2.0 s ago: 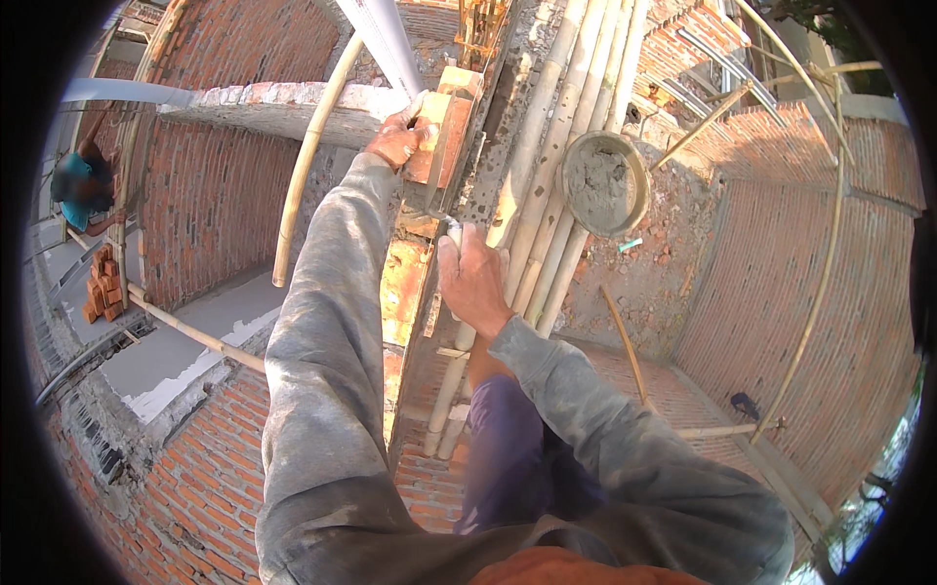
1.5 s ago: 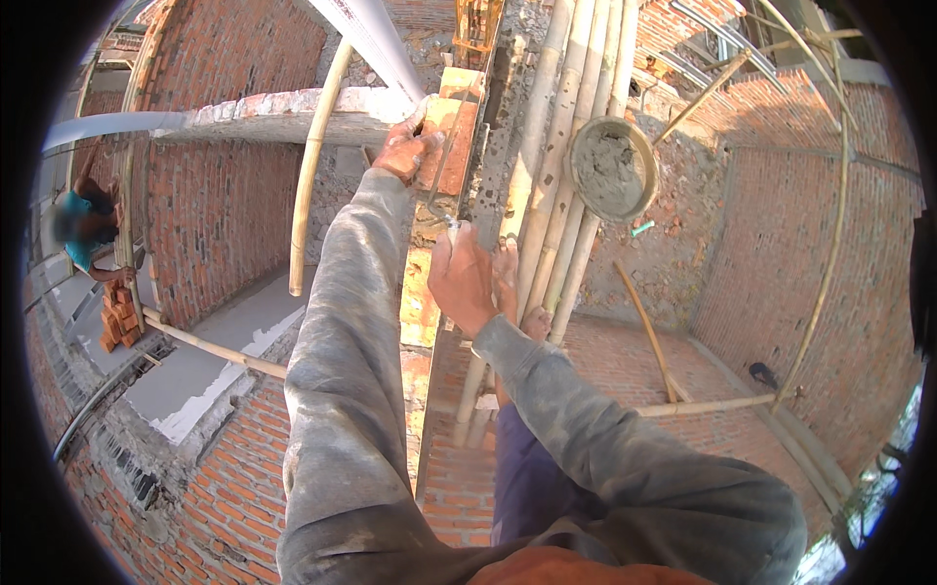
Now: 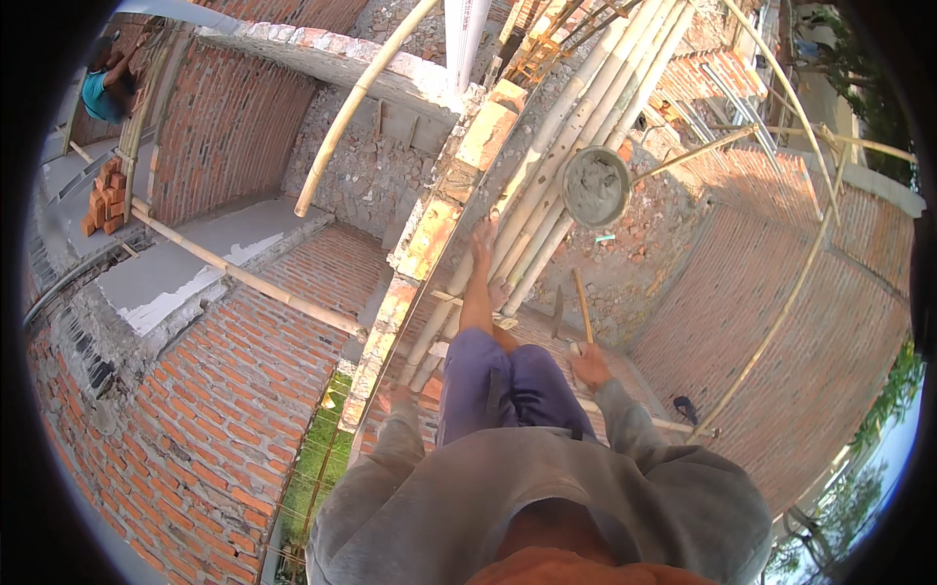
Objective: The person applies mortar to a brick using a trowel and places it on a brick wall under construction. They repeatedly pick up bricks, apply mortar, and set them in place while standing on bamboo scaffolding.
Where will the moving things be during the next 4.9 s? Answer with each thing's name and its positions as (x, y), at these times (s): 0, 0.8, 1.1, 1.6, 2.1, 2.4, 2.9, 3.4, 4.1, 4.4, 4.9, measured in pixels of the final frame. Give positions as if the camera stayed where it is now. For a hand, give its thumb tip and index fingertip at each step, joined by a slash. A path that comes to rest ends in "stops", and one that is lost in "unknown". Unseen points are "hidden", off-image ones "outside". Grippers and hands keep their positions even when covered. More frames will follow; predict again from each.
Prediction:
steel trowel with wooden handle: (561, 325) (654, 289) (678, 290) (626, 252) (532, 187) (541, 183) (542, 175) (540, 165) (530, 167) (529, 180) (580, 385)
left hand: (403, 381)/(396, 383) (364, 344)/(362, 338) (337, 335)/(333, 327) (375, 280)/(371, 268) (462, 151)/(444, 120) (466, 148)/(458, 111) (476, 133)/(454, 102) (495, 116)/(488, 97) (496, 118)/(491, 98) (494, 117)/(482, 94) (386, 325)/(378, 313)
right hand: (566, 355)/(569, 362) (663, 317)/(655, 322) (687, 315)/(676, 312) (621, 296)/(612, 310) (528, 223)/(519, 216) (517, 205)/(511, 202) (528, 196)/(518, 192) (522, 183)/(516, 181) (524, 187)/(519, 189) (523, 206)/(517, 209) (576, 402)/(574, 402)

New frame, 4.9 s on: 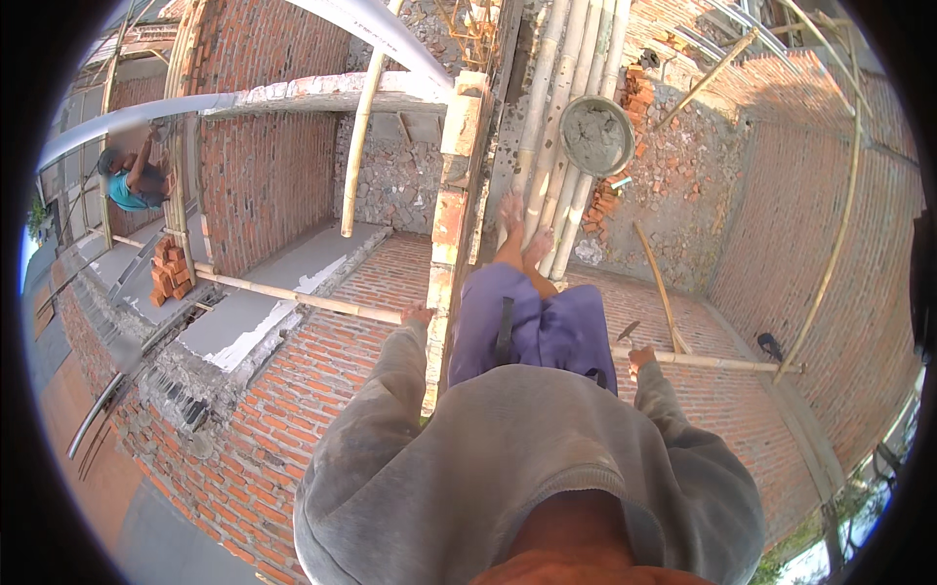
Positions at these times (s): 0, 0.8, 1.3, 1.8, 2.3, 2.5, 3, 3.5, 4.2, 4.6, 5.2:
steel trowel with wooden handle: (628, 333) (617, 250) (412, 95) (407, 127) (437, 188) (539, 177) (634, 173) (593, 152) (598, 161) (598, 161) (578, 200)
mortar bucket with teal grip: (596, 136) (596, 136) (596, 136) (596, 136) (596, 136) (596, 136) (596, 136) (596, 136) (594, 137) (573, 168) (569, 161)
left hand: (433, 311)/(425, 302) (486, 367)/(479, 369) (536, 414)/(534, 416) (552, 410)/(552, 411) (528, 404)/(528, 404) (506, 402)/(506, 403) (435, 328)/(432, 323) (546, 275)/(545, 269) (544, 274)/(546, 271) (538, 267)/(540, 265) (541, 258)/(541, 256)
right hand: (626, 351)/(625, 352) (645, 290)/(640, 298) (451, 98)/(449, 87) (415, 126)/(410, 117) (458, 169)/(466, 154) (578, 185)/(571, 171) (640, 202)/(654, 206) (589, 160)/(598, 165) (604, 172)/(606, 170) (567, 210)/(562, 209) (575, 207)/(578, 210)

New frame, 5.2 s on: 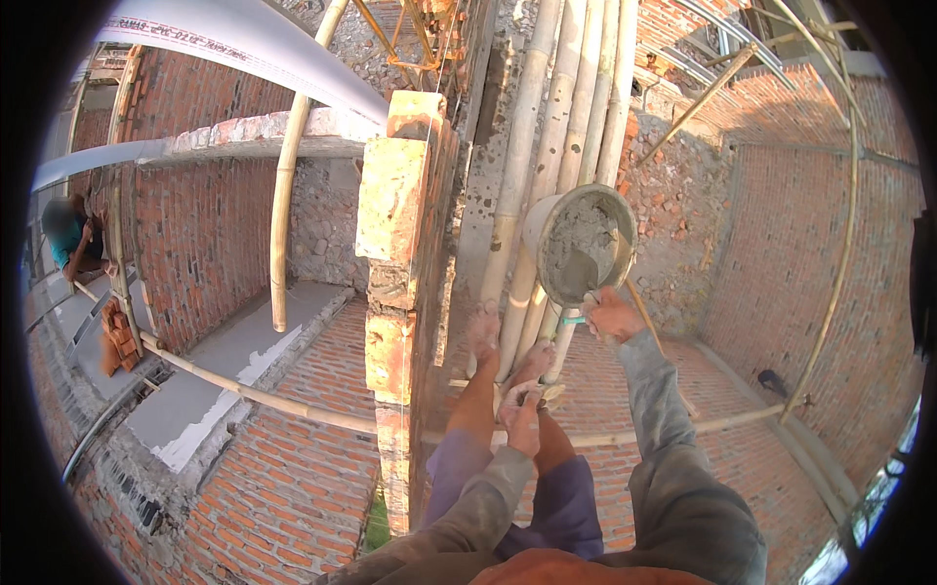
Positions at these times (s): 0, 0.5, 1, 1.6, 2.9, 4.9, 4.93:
steel trowel with wooden handle: (583, 285) (574, 200) (610, 244) (546, 163) (506, 93) (574, 274) (575, 279)
right hand: (585, 306)/(588, 307) (621, 281)/(620, 251) (621, 293)/(622, 283) (613, 242)/(613, 210) (559, 103)/(570, 78) (588, 320)/(587, 316) (597, 330)/(597, 325)

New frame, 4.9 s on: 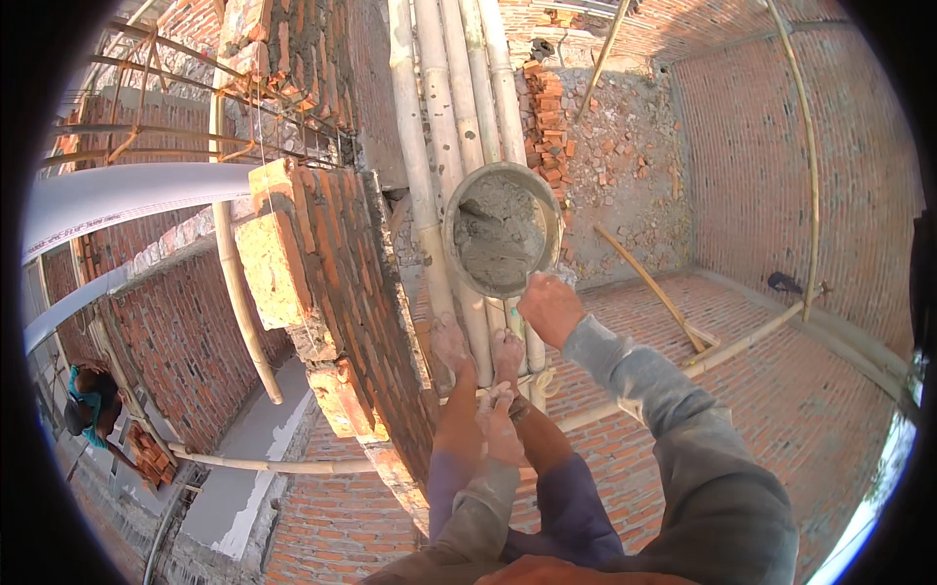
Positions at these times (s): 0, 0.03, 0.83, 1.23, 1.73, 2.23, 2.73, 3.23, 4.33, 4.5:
steel trowel with wooden handle: (509, 256) (512, 261) (516, 251) (510, 243) (514, 258) (513, 230) (516, 235) (512, 249) (492, 501) (492, 501)
mortar bucket with teal grip: (502, 230) (502, 230) (481, 245) (478, 253) (482, 247) (483, 246) (479, 252) (473, 261) (480, 259) (480, 259)
left hand: (506, 389)/(508, 383) (504, 384)/(505, 379) (425, 266)/(419, 267) (444, 296)/(442, 293) (450, 294)/(446, 302) (460, 294)/(454, 298) (427, 256)/(416, 247) (430, 291)/(418, 286) (564, 515)/(563, 513) (588, 510)/(588, 507)
right hand: (532, 300)/(529, 296) (545, 307)/(543, 302) (558, 304)/(552, 284) (522, 293)/(520, 287) (518, 306)/(515, 301) (524, 274)/(521, 264) (510, 277)/(511, 273) (510, 248)/(521, 232) (534, 201)/(544, 214) (506, 213)/(519, 227)

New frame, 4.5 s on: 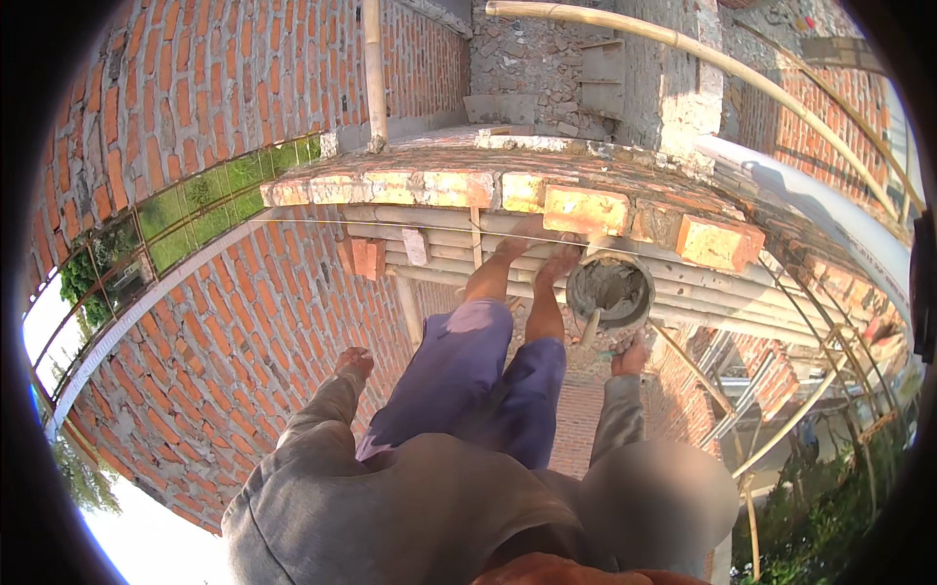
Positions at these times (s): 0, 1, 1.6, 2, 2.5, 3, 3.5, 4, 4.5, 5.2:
steel trowel with wooden handle: (596, 314) (596, 314) (596, 314) (596, 314) (596, 314) (596, 314) (596, 314) (596, 314) (596, 314) (419, 258)
mortar bucket with teal grip: (609, 292) (546, 271) (416, 259) (381, 264) (415, 257) (424, 264) (424, 265) (422, 257) (411, 266) (414, 250)
small pale brick fragment: (414, 246) (414, 246) (425, 235) (399, 248) (380, 254) stops
left hand: (366, 357)/(362, 351) (432, 348)/(422, 346) (437, 251)/(410, 237) (411, 255)/(397, 255) (398, 283)/(410, 281) (415, 296)/(432, 293) (419, 298)/(420, 301) (408, 297)/(410, 299) (409, 294)/(414, 296) (400, 295)/(402, 297)
right hand: (642, 330)/(632, 336) (555, 332)/(568, 336) (434, 338)/(438, 338) (398, 330)/(399, 328) (430, 328)/(431, 327) (463, 305)/(463, 305) (396, 246)/(390, 239) (397, 239)/(392, 236) (421, 277)/(410, 264) (425, 246)/(415, 238)

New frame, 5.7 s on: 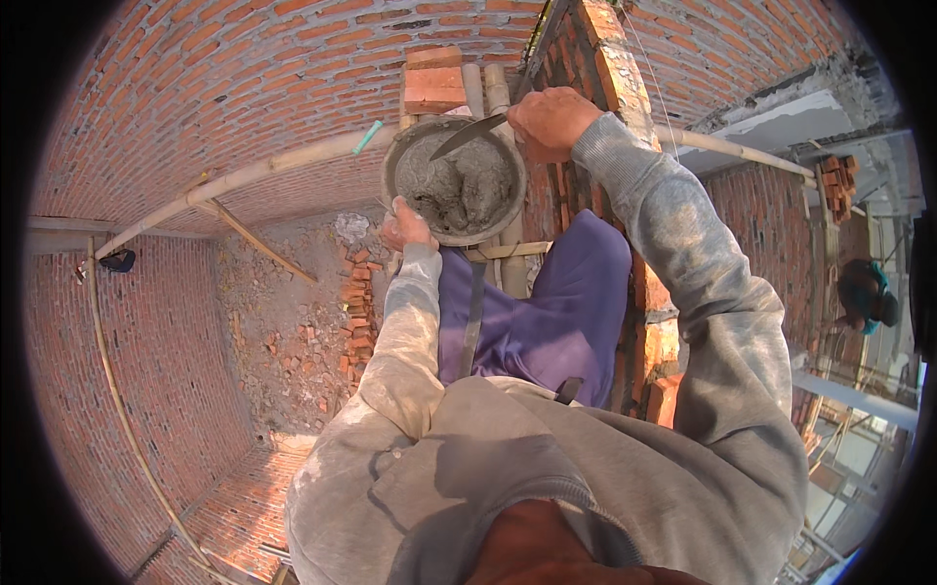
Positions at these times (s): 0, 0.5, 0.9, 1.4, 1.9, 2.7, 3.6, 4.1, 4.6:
steel trowel with wooden handle: (480, 130) (472, 186) (475, 155) (462, 196) (463, 195) (558, 176) (701, 347) (736, 379) (707, 297)
left hand: (400, 204)/(413, 211) (396, 205)/(396, 208) (397, 208)/(391, 213) (397, 209)/(389, 214) (396, 209)/(386, 212) (394, 199)/(381, 209) (652, 286)/(652, 288) (641, 285)/(619, 268) (655, 299)/(636, 267)
right hand: (529, 139)/(526, 134) (509, 207)/(512, 201) (520, 173)/(521, 166) (498, 204)/(510, 202) (488, 210)/(492, 217) (606, 214)/(601, 252) (705, 398)/(705, 413) (749, 401)/(747, 412) (712, 296)/(709, 322)

